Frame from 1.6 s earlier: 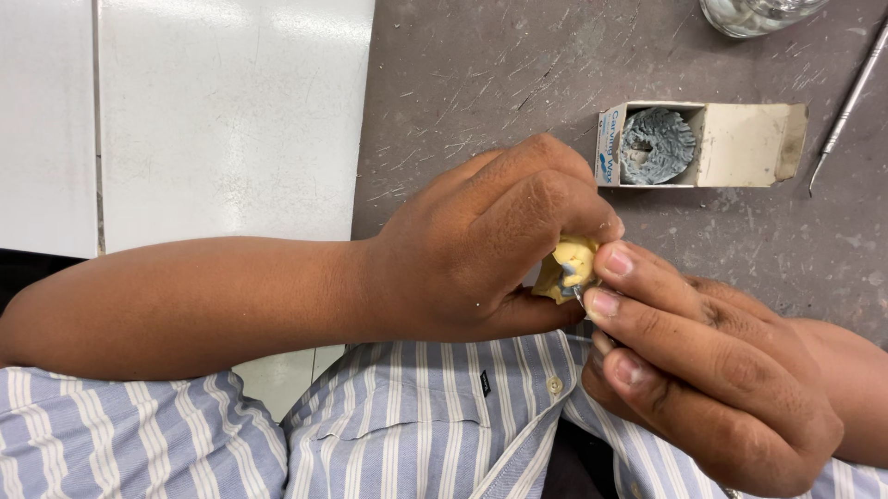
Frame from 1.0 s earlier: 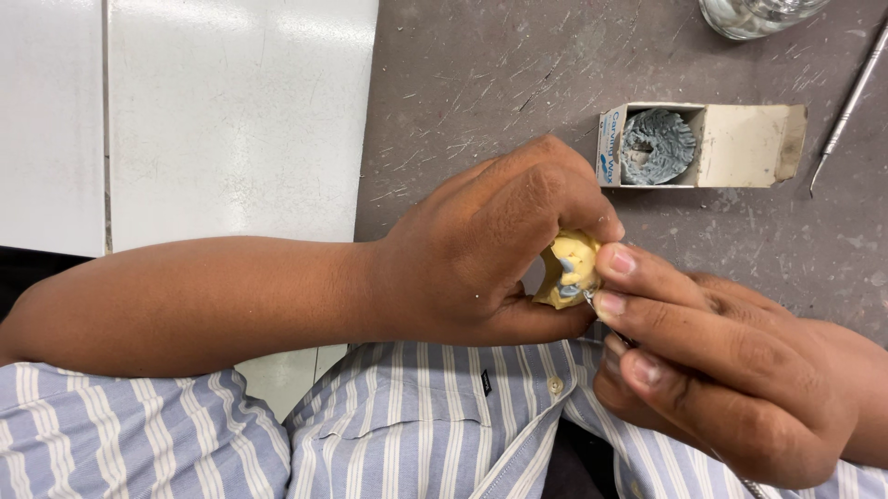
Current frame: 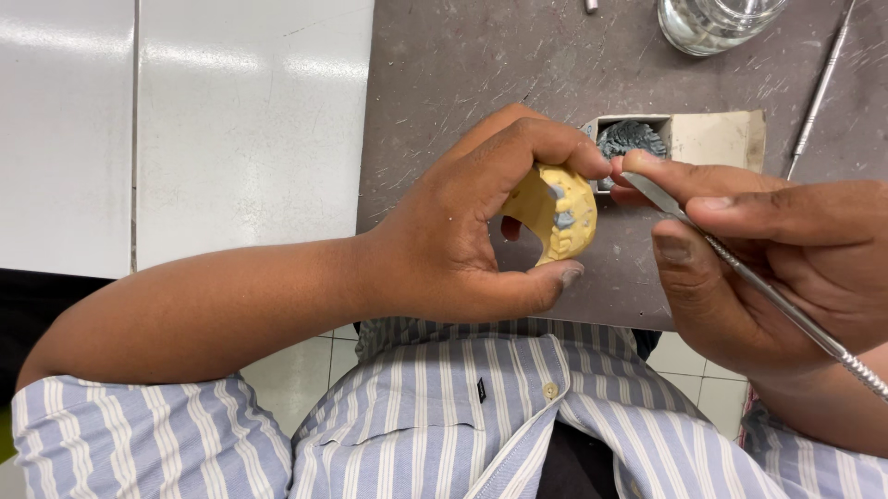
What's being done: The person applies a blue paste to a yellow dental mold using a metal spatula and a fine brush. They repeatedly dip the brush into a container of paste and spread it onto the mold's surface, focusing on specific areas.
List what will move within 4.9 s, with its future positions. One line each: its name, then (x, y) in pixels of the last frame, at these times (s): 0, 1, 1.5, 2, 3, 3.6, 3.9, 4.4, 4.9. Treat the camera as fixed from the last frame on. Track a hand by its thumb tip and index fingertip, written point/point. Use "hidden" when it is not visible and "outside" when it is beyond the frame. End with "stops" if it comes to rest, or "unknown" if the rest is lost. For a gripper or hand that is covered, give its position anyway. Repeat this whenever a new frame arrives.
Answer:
yellow dental mold: (555, 215) (525, 211) (536, 200) (560, 206) (686, 223) (686, 132) (698, 82) (681, 94) (635, 125)
flat-bladed metal spatula: (777, 298) (643, 305) (651, 295) (739, 299) outside outside outside outside outside
left hand: (568, 278)/(588, 175) (573, 240)/(538, 186) (585, 229)/(548, 176) (615, 255)/(565, 177) (740, 312)/(713, 187) (719, 178)/(699, 93) (741, 116)/(720, 42) (727, 127)/(732, 44) (649, 174)/(692, 74)
right hand: (686, 241)/(712, 203) (592, 314)/(595, 269) (599, 297)/(594, 251) (653, 263)/(647, 241) (855, 172)/(824, 175) outside outside outside (766, 130)/(789, 99)

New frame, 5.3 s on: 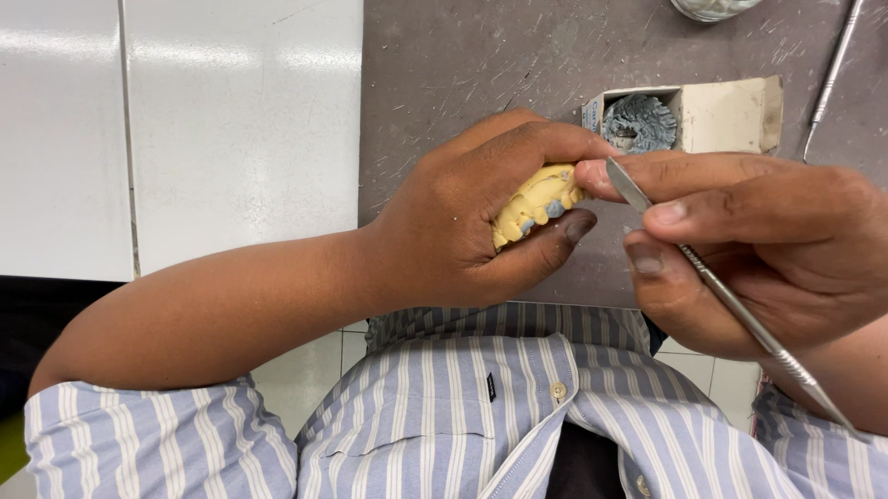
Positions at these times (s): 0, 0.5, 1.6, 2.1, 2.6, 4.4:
yellow dental mold: (536, 204) (537, 157) (547, 113) (543, 122) (549, 114) (549, 111)
flat-bladed metal spatula: (730, 299) (693, 311) (521, 164) stops
left hand: (586, 227)/(604, 156) (569, 186)/(574, 105) (589, 100)/(568, 63) (581, 114)/(563, 74) (586, 105)/(570, 65) (586, 98)/(571, 60)
right hand: (658, 249)/(665, 205) (598, 269)/(605, 224) unknown

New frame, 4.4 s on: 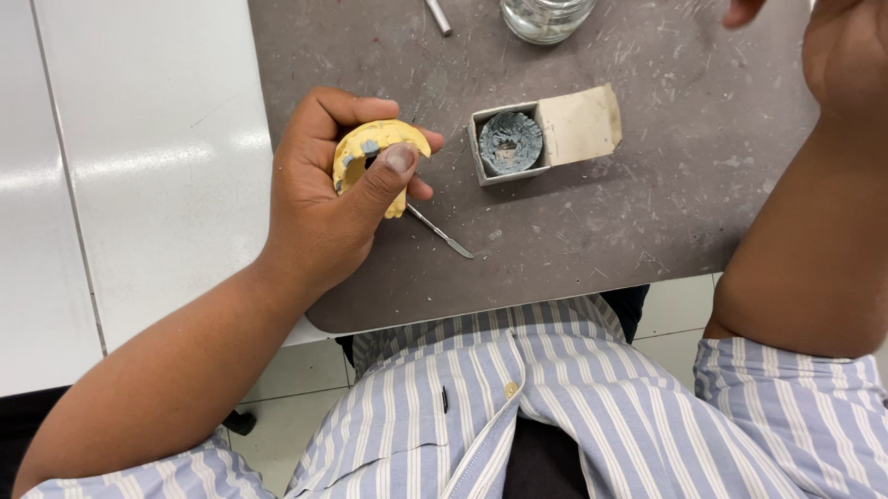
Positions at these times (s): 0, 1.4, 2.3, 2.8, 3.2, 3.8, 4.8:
yellow dental mold: (379, 164) (369, 144) (370, 144) (369, 142) (376, 139) (420, 95) (355, 114)
thin metal tool with curved tips: hidden (588, 41) hidden hidden hidden outside outside
left hand: (400, 149)/(387, 122) (396, 131)/(382, 109) (396, 130)/(382, 106) (396, 129)/(384, 98) (401, 131)/(392, 100) (449, 102)/(436, 66) (387, 137)/(387, 84)
right hand: outside/(712, 15) (569, 56)/(584, 96) unknown

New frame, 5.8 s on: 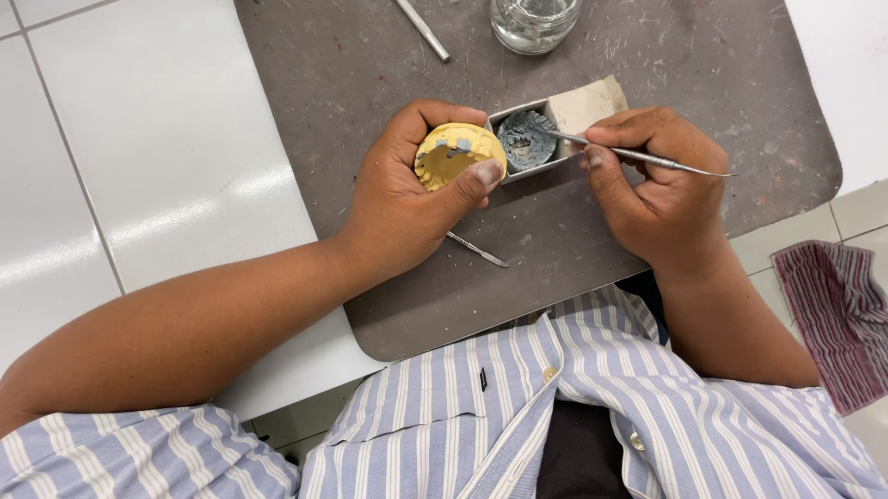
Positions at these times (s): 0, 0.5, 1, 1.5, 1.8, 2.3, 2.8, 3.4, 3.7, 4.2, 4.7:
yellow dental mold: (459, 157) (456, 126) (460, 127) (460, 146) (454, 149) (462, 162) stops
thin metal tool with curved tips: (631, 154) outside outside (655, 111) (614, 137) (620, 155) (619, 160) (613, 156) (612, 159) (612, 162) (633, 131)
left hand: (491, 168)/(482, 128) (486, 133)/(480, 97) (491, 134)/(484, 100) (487, 167)/(472, 119) (486, 171)/(473, 120) (482, 186)/(472, 140) (484, 186)/(470, 140) (486, 183)/(472, 137) stops
right hand: (598, 149)/(600, 148) outside outside (624, 110)/(665, 86) (578, 142)/(627, 114) (580, 157)/(630, 136) (573, 161)/(625, 136) (574, 156)/(622, 133) (572, 159)/(621, 135) (569, 164)/(617, 140) (597, 128)/(648, 106)

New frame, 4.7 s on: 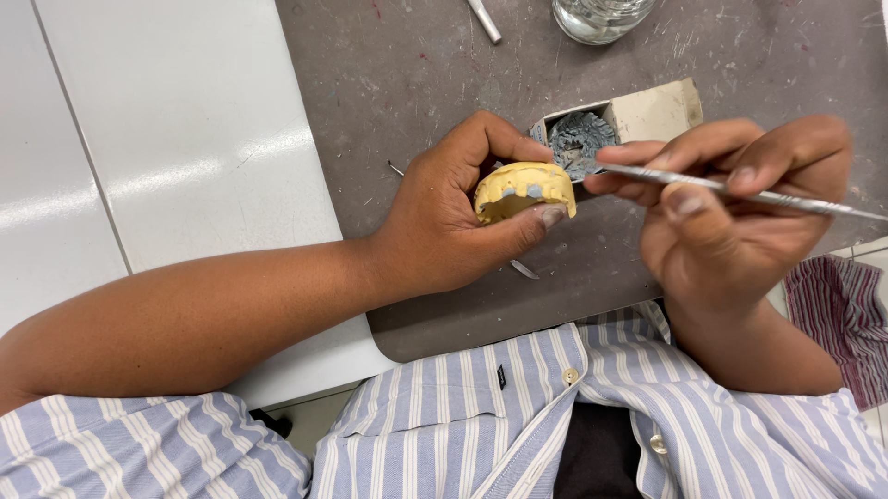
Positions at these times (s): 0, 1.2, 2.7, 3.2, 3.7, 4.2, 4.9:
yellow dental mold: (524, 191) (528, 178) (528, 174) (527, 177) (527, 177) (524, 178) (528, 170)
thin metal tool with curved tips: (728, 190) (866, 57) (712, 162) (709, 164) (707, 160) (703, 162) (742, 146)
left hand: (550, 218)/(535, 169) (554, 197)/(539, 153) (551, 198)/(536, 153) (548, 202)/(538, 152) (549, 202)/(539, 152) (545, 203)/(535, 157) (556, 190)/(541, 143)
right hand: (686, 181)/(750, 163) (766, 46)/(819, 37) (663, 165)/(704, 141) (663, 167)/(701, 144) (660, 162)/(700, 143) (657, 163)/(695, 140) (658, 128)/(693, 140)

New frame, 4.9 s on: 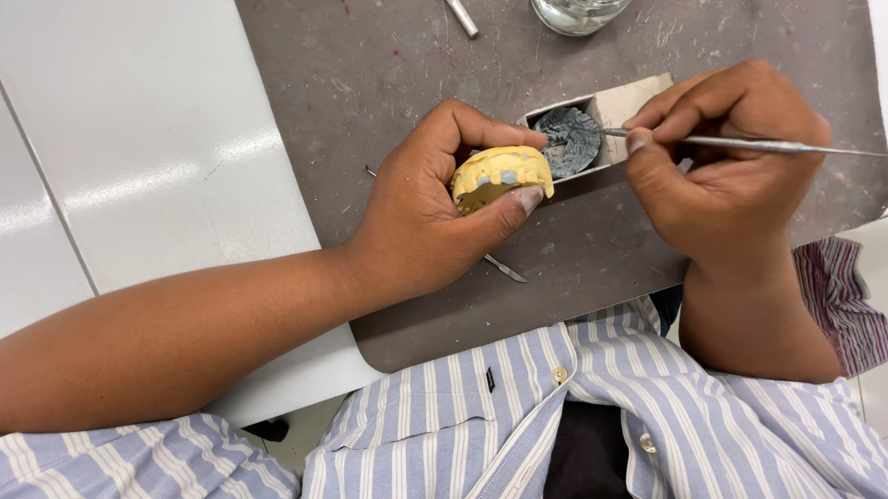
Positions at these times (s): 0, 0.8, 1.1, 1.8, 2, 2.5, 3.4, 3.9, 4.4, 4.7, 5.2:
yellow dental mold: (501, 176) (502, 177) (507, 185) (500, 196) (503, 194) (502, 169) stops
thin metal tool with curved tips: (728, 143) (771, 126) (800, 24) (758, 29) (764, 38) (688, 159) (664, 182) stops
left hand: (532, 197)/(514, 147) (531, 197)/(515, 149) (537, 204)/(522, 155) (531, 217)/(512, 167) (533, 216)/(511, 165) (527, 187)/(490, 138) stops
right hand: (640, 126)/(677, 138) (693, 95)/(731, 102) (754, 21)/outside (716, 22)/(709, 23) (715, 28)/(711, 24) (660, 159)/(672, 124) (629, 185)/(637, 166) (626, 177)/(638, 161) (622, 182)/(637, 165) (626, 184)/(638, 161) (630, 188)/(640, 166)

